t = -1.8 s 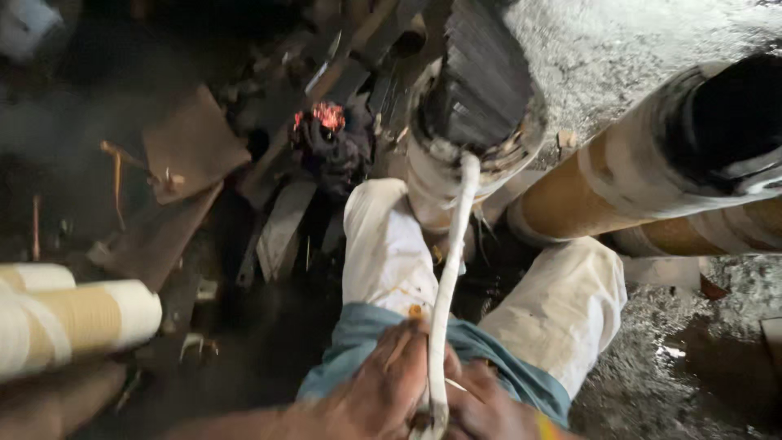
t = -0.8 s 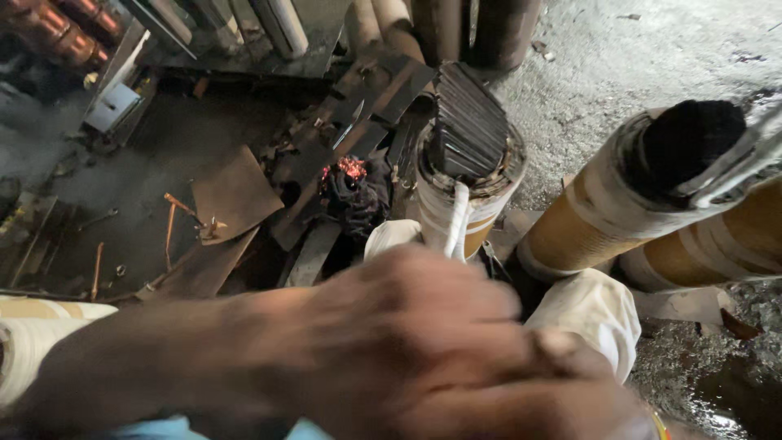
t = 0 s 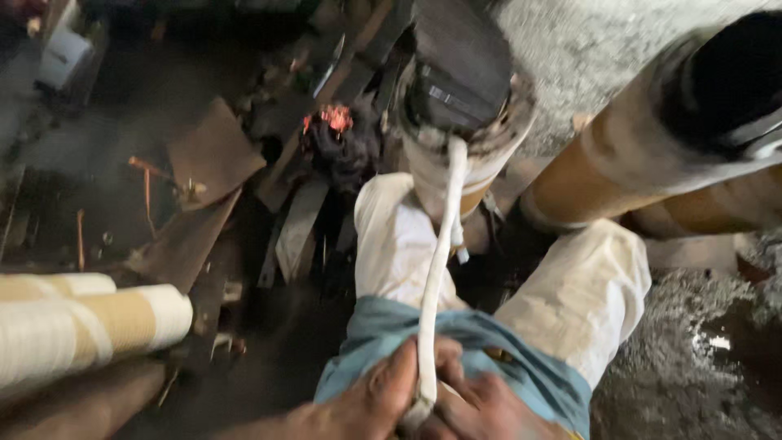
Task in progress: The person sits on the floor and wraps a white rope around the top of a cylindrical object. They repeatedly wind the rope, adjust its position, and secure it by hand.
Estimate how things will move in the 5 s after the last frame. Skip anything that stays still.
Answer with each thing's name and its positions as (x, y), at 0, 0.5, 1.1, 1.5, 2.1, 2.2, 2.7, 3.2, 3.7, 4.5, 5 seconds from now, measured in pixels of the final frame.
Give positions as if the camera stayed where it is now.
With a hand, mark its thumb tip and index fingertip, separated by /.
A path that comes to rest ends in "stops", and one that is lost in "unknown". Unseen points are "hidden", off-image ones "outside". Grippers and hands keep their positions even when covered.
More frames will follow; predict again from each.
roll of white cloth tape: (459, 388) (322, 364) hidden hidden (508, 403) (487, 391) (374, 366) (558, 297) (500, 353) (285, 288) (558, 330)
left hand: (433, 422)/(430, 344) (367, 397)/(371, 346) (614, 433)/(620, 379) (569, 380)/(582, 319) (448, 409)/(456, 338) (442, 410)/(447, 343) (373, 380)/(373, 338) (609, 343)/(584, 280) (440, 379)/(434, 305) (321, 335)/(330, 295) (453, 286)/(440, 243)
right hand: (455, 412)/(442, 384) (414, 410)/(405, 369) (495, 415)/(467, 366) (545, 384)/(523, 357) (521, 405)/(502, 396) (480, 406)/(461, 390) (388, 377)/(387, 336) (502, 364)/(513, 278) (513, 390)/(494, 366) (462, 348)/(472, 286) (565, 383)/(536, 322)

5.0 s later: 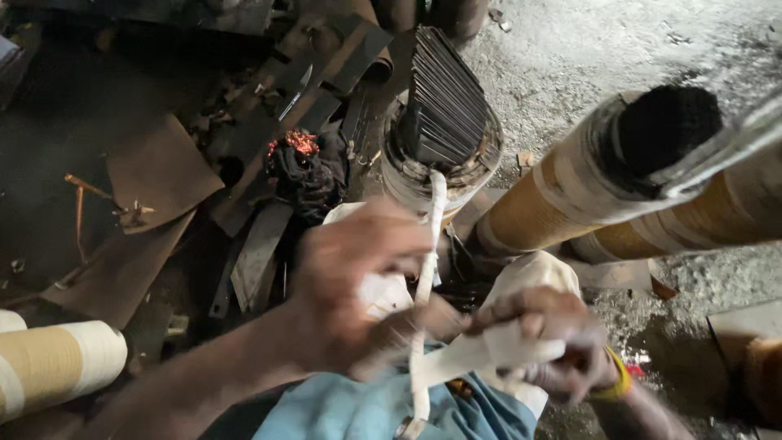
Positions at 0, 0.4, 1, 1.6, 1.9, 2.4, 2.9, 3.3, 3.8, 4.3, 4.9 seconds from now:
roll of white cloth tape: (523, 346) (438, 352) (269, 312) (234, 343) (367, 330) (426, 348) (386, 344) (375, 348) (488, 395) (437, 384) (430, 385)
left hand: (442, 306)/(425, 268) (435, 391)/(409, 321) (306, 351)/(307, 296) outside/(454, 357) (333, 341)/(349, 302) (354, 321)/(389, 303) (361, 315)/(392, 312) (356, 308)/(371, 320) (473, 368)/(494, 331) (384, 345)/(387, 320) (430, 398)/(391, 315)
right hand: (530, 395)/(505, 339) (421, 390)/(401, 356) (461, 376)/(458, 314) (262, 398)/(186, 309) (383, 361)/(378, 286) (430, 362)/(432, 328) (433, 355)/(429, 312) (394, 390)/(367, 309) (465, 410)/(476, 362) (432, 406)/(429, 355) (424, 403)/(420, 332)

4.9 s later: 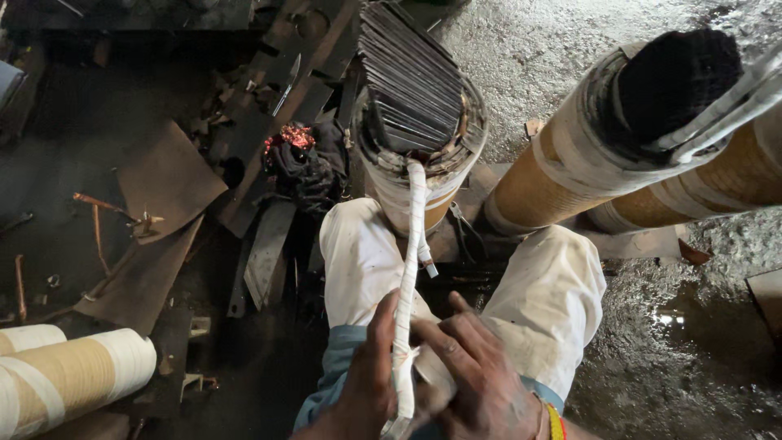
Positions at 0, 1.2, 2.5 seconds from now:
roll of white cloth tape: (433, 376) hidden (419, 366)
left hand: (434, 389)/(387, 308) (429, 415)/(419, 428) (440, 373)/(421, 338)
right hand: (429, 394)/(418, 324) (447, 365)/(443, 370) (453, 229)/(463, 204)

